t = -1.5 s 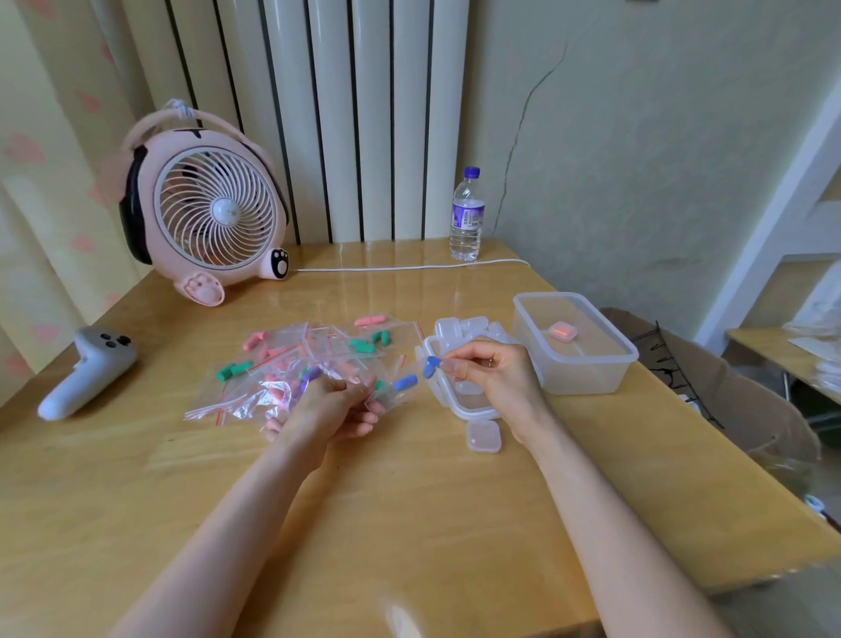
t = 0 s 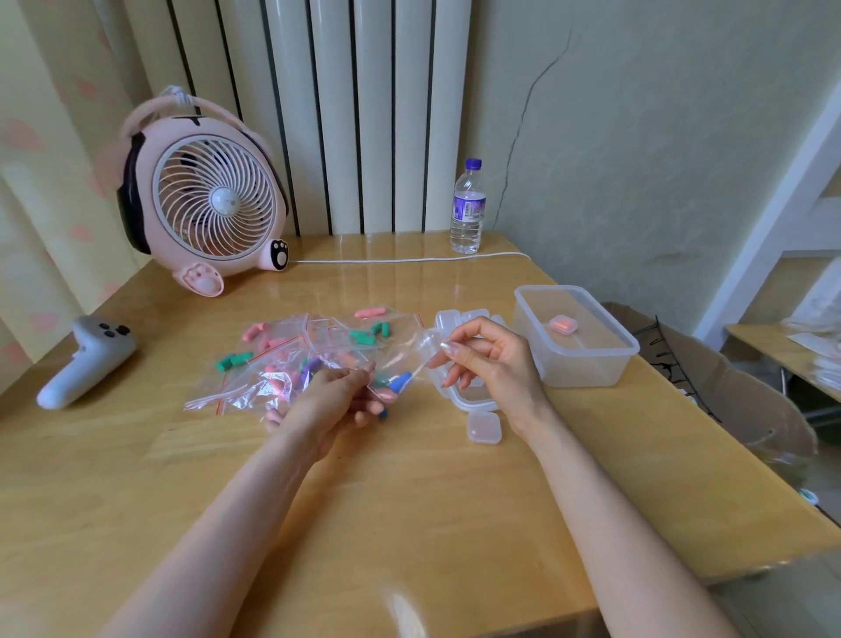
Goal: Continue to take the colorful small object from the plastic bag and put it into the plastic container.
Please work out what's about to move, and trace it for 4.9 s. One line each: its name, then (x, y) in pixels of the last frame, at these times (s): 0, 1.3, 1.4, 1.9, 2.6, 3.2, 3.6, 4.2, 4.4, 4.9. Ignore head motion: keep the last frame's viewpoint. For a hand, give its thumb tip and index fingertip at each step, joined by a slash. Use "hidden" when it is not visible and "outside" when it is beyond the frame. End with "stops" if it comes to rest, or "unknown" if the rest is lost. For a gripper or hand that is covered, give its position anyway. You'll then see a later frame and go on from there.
clear zip bag: (405, 362) (399, 374) (398, 375) (406, 389) (365, 338) hidden hidden hidden hidden hidden
blue foam earplug: (401, 381) (396, 390) (392, 392) (392, 397) (423, 440) stops
small clear plastic case: (484, 426) (484, 426) (484, 426) (484, 426) (484, 426) (480, 426) (449, 398) (409, 371) (405, 374) (402, 370)
left hand: (371, 366)/(381, 388) (380, 369)/(381, 397) (379, 373)/(382, 394) (375, 380)/(380, 398) (340, 344)/(339, 341) (379, 353)/(380, 349) (414, 392)/(423, 375) (437, 394)/(415, 358) (433, 400)/(412, 364) (427, 397)/(402, 359)
right hand: (447, 347)/(452, 349) (405, 384)/(397, 370) (406, 388)/(395, 372) (425, 377)/(422, 371) (442, 384)/(450, 381) (478, 447)/(458, 417) (443, 415)/(436, 387) (412, 372)/(417, 353) stops

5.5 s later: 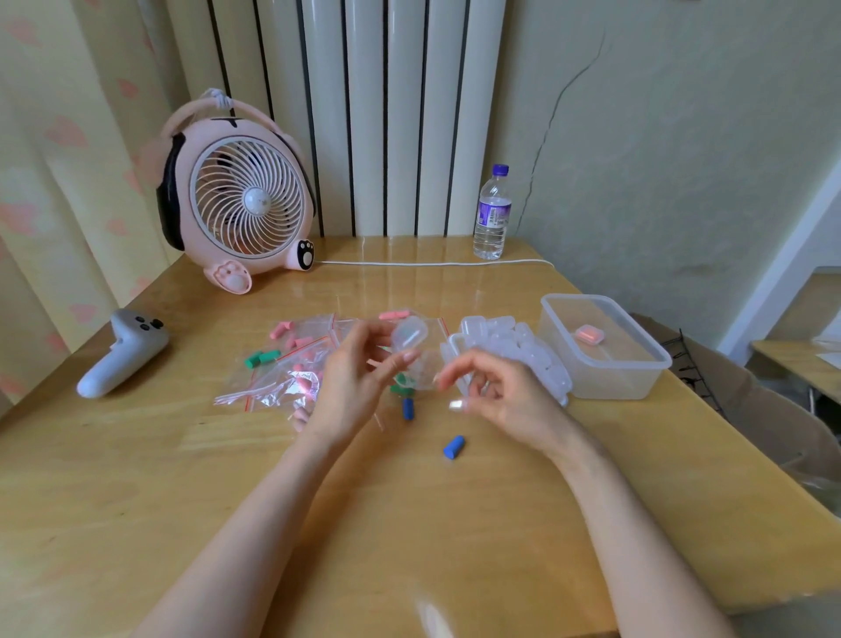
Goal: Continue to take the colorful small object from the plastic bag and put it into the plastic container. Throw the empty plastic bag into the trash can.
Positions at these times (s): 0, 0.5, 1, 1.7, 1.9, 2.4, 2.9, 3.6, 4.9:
clear zip bag: hidden hidden hidden hidden hidden hidden hidden (426, 389) (733, 559)
blue foam earplug: (407, 409) (407, 409) (407, 409) (415, 409) (443, 378) (444, 369) hidden hidden hidden
blue foam earplug: (453, 447) (453, 363) (428, 366) (404, 351) (404, 355) (447, 382) hidden hidden hidden
small clear plastic case: (409, 337) (420, 361) (421, 361) (399, 347) (398, 349) (441, 373) (450, 381) (589, 326) (588, 351)
left hand: (418, 352)/(404, 332) (416, 378)/(400, 351) (419, 376)/(405, 350) (400, 364)/(376, 337) (402, 363)/(381, 337) (437, 393)/(426, 360) (445, 402)/(445, 363) (391, 407)/(415, 377) (516, 427)/(514, 419)
right hand: (451, 408)/(439, 380) (452, 377)/(452, 362) (444, 362)/(437, 344) (417, 409)/(409, 399) (443, 387)/(425, 368) (445, 367)/(448, 357) (439, 363)/(443, 346) (590, 329)/(600, 317) (774, 587)/(760, 556)

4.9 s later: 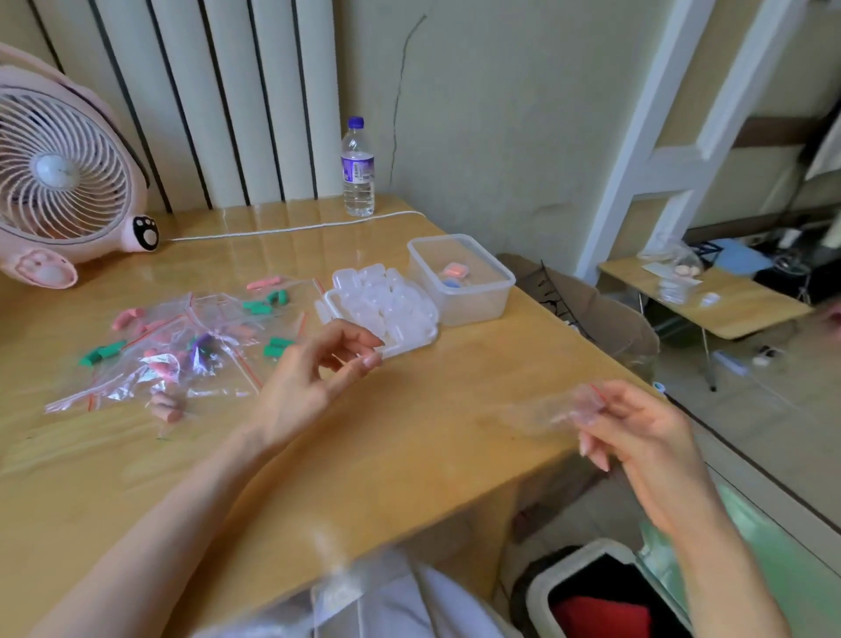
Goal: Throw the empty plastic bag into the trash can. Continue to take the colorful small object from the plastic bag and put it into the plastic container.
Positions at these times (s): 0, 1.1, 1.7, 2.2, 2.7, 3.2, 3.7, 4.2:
clear zip bag: (279, 342) (279, 342) (279, 342) (279, 342) (279, 342) (273, 320) (284, 294) (284, 329)
green foam earplug: (281, 343) (281, 343) (281, 343) (281, 343) (281, 343) (270, 320) (266, 284) (281, 347)
green foam earplug: (273, 351) (273, 351) (273, 351) (273, 351) (273, 351) (265, 327) (257, 293) (273, 351)
small clear plastic case: (370, 325) (370, 325) (359, 311) (349, 297) (311, 326) (314, 357) stops
left hand: (378, 356)/(378, 350) (458, 381)/(467, 375) (341, 334)/(340, 324) (310, 342)/(316, 318) (273, 344)/(262, 313) (256, 312)/(256, 322) (257, 305)/(265, 288) (291, 302)/(297, 303)
right hand: (571, 422)/(569, 407) (687, 510)/(686, 486) (384, 310)/(365, 301) (345, 306)/(329, 279) (308, 341)/(298, 298) (296, 330)/(293, 304) (316, 287)/(313, 298) (301, 314)/(307, 300)

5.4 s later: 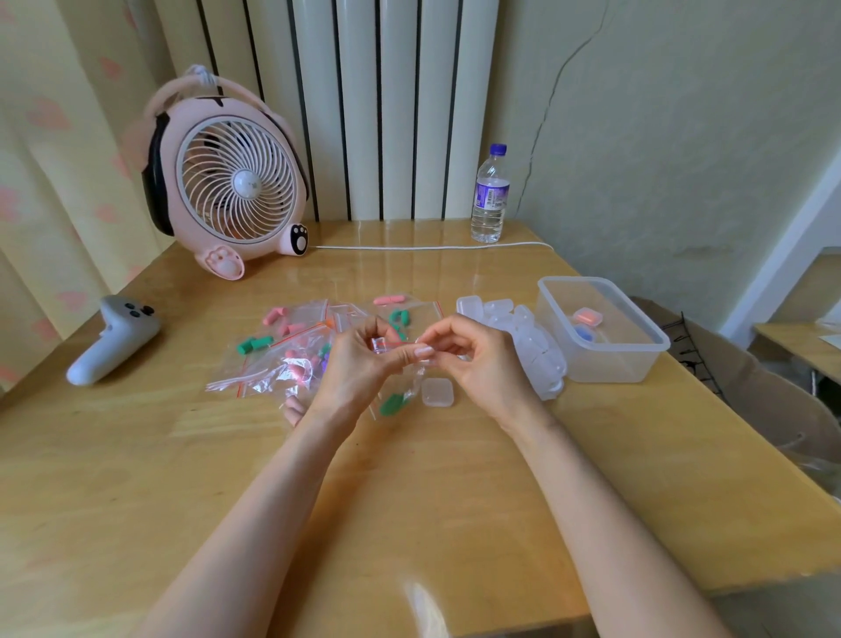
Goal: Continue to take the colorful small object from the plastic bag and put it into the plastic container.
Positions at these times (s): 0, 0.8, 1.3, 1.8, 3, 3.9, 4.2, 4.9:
clear zip bag: (402, 381) (449, 392) (461, 398) (452, 397) (410, 354) (411, 351) (408, 334) hidden
green foam earplug: (396, 401) (449, 417) (468, 425) (454, 428) (431, 330) (403, 381) (409, 390) (409, 390)
green foam earplug: (388, 408) (433, 413) (454, 421) (438, 421) (416, 358) (399, 377) (393, 384) (393, 384)
left hand: (431, 350)/(404, 347) (439, 337)/(440, 351) (444, 358)/(433, 355) (429, 346)/(419, 349) (379, 363)/(378, 383) (375, 362)/(381, 375) (377, 339)/(379, 360) (345, 332)/(348, 337)
right hand: (424, 357)/(422, 347) (447, 346)/(456, 339) (440, 340)/(446, 327) (437, 332)/(441, 332) (459, 334)/(459, 325) (446, 333)/(442, 316) (458, 323)/(457, 292) (438, 395)/(412, 378)

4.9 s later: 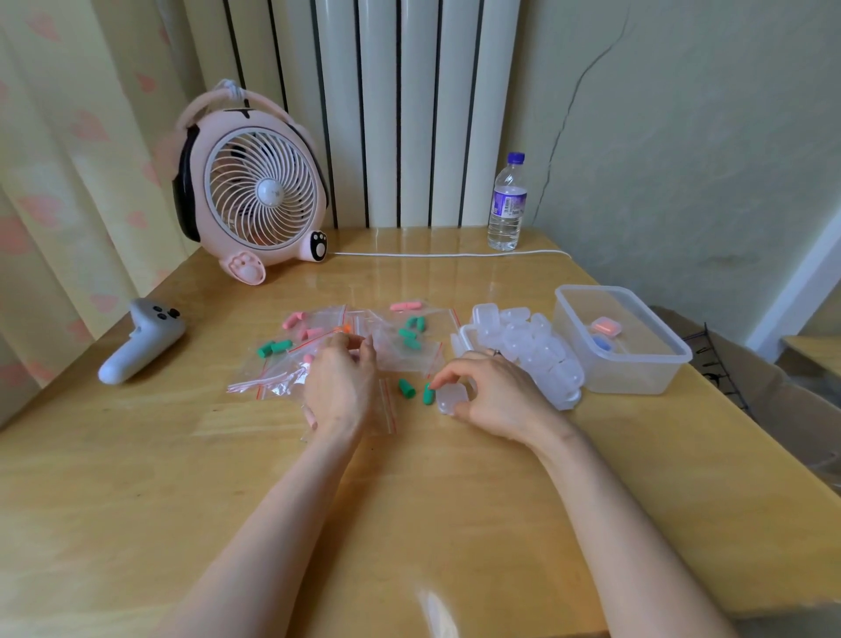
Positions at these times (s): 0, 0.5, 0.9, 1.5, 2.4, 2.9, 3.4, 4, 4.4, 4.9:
green foam earplug: (428, 395) (428, 395) (428, 395) (428, 395) (443, 349) (426, 345) (408, 342) (433, 375) hidden hidden
green foam earplug: (406, 388) (406, 388) (406, 388) (406, 388) (406, 388) (406, 388) (408, 384) (431, 352) hidden hidden
small clear plastic case: (452, 397) (450, 355) (440, 352) (434, 355) (406, 356) (416, 362) (399, 340) (423, 361) (422, 358) (496, 327)
left hand: (362, 338)/(365, 342) (457, 383)/(452, 337) (463, 378)/(439, 338) (457, 380)/(431, 344) (412, 364)/(389, 341) (429, 370)/(407, 340) (411, 350)/(379, 326) (440, 384)/(417, 346) (449, 385)/(423, 346) (423, 343)/(418, 335)
right hand: (453, 402)/(428, 384) (449, 353)/(450, 335) (441, 347)/(436, 340) (439, 352)/(431, 340) (445, 360)/(451, 353) (429, 372)/(423, 361) (401, 385)/(415, 371) (437, 357)/(435, 348) (443, 334)/(441, 336) (496, 321)/(500, 306)

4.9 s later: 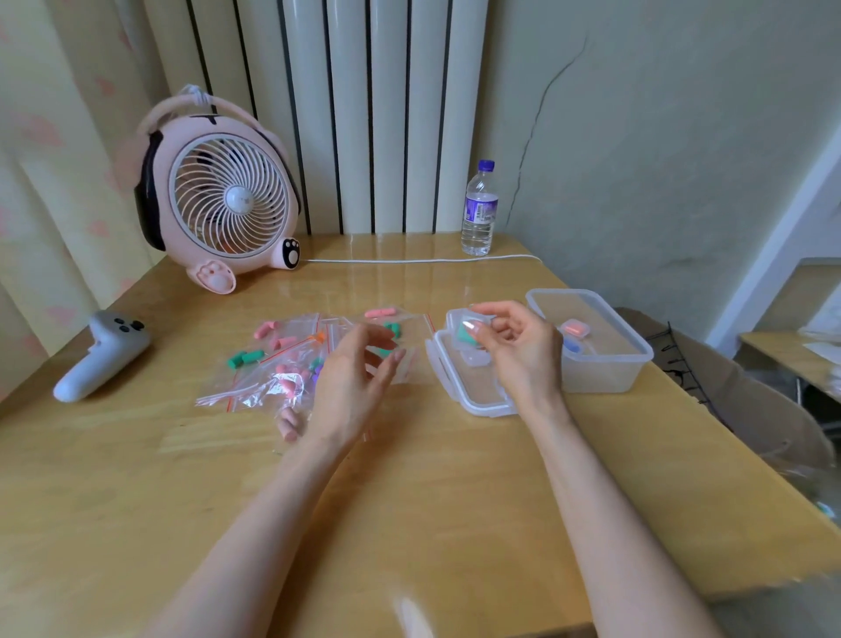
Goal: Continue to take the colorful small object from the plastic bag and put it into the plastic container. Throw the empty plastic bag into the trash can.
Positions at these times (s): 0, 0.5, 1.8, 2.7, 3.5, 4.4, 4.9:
small clear plastic case: (469, 332) (584, 340) (584, 376) stops
left hand: (397, 350)/(391, 341) (381, 386)/(400, 378) outside outside (513, 386)/(513, 374) (351, 370)/(352, 351) (365, 352)/(363, 356)
right hand: (468, 326)/(471, 311) (588, 326)/(598, 308) outside outside (553, 340)/(538, 331) (392, 368)/(381, 343) (369, 374)/(374, 344)

